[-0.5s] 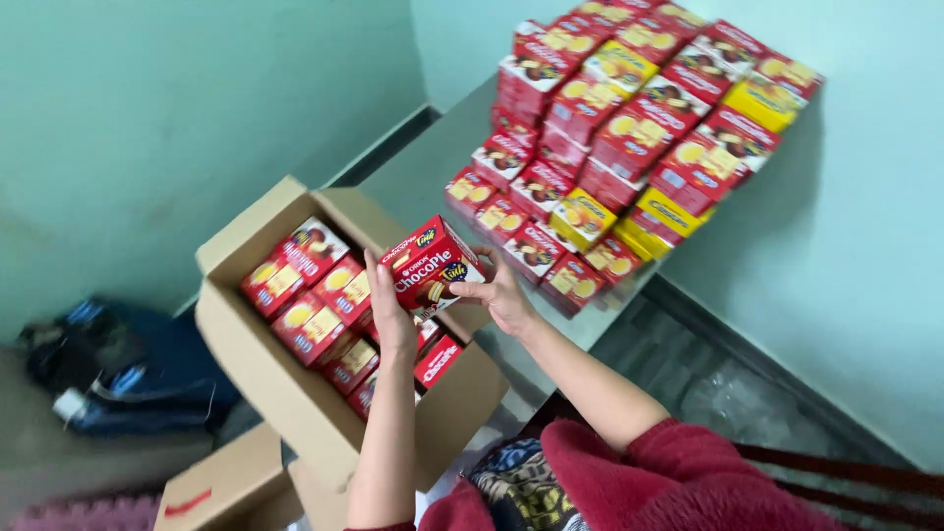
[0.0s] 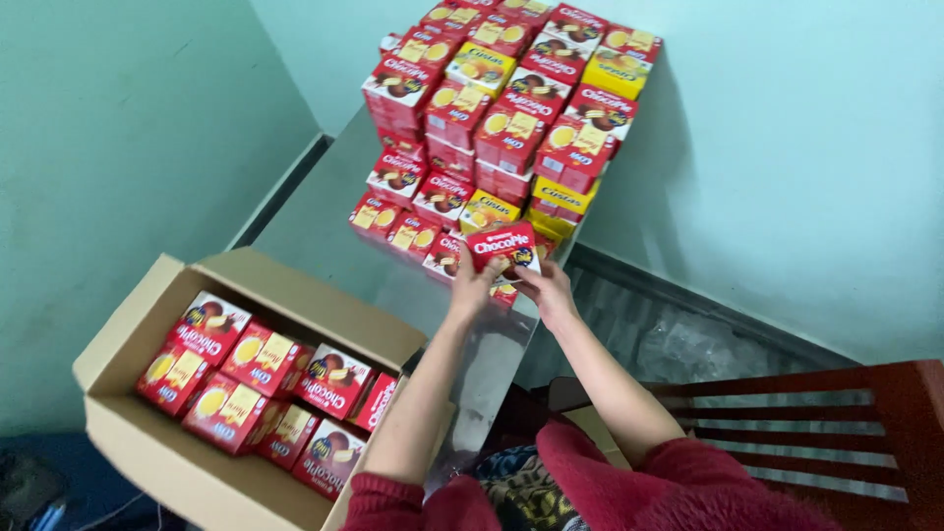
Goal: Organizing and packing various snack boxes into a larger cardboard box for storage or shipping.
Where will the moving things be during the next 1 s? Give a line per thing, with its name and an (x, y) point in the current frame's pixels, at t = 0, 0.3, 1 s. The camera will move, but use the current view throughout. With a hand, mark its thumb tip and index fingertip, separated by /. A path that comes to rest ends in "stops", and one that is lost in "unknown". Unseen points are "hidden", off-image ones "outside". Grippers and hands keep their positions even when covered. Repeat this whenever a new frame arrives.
red ChocoPie box: (503, 249) (543, 253) (538, 238)
left hand: (501, 259)/(464, 240) (547, 277)/(516, 251) (537, 273)/(518, 242)
right hand: (513, 264)/(528, 262) (550, 259)/(555, 273) (531, 259)/(533, 263)

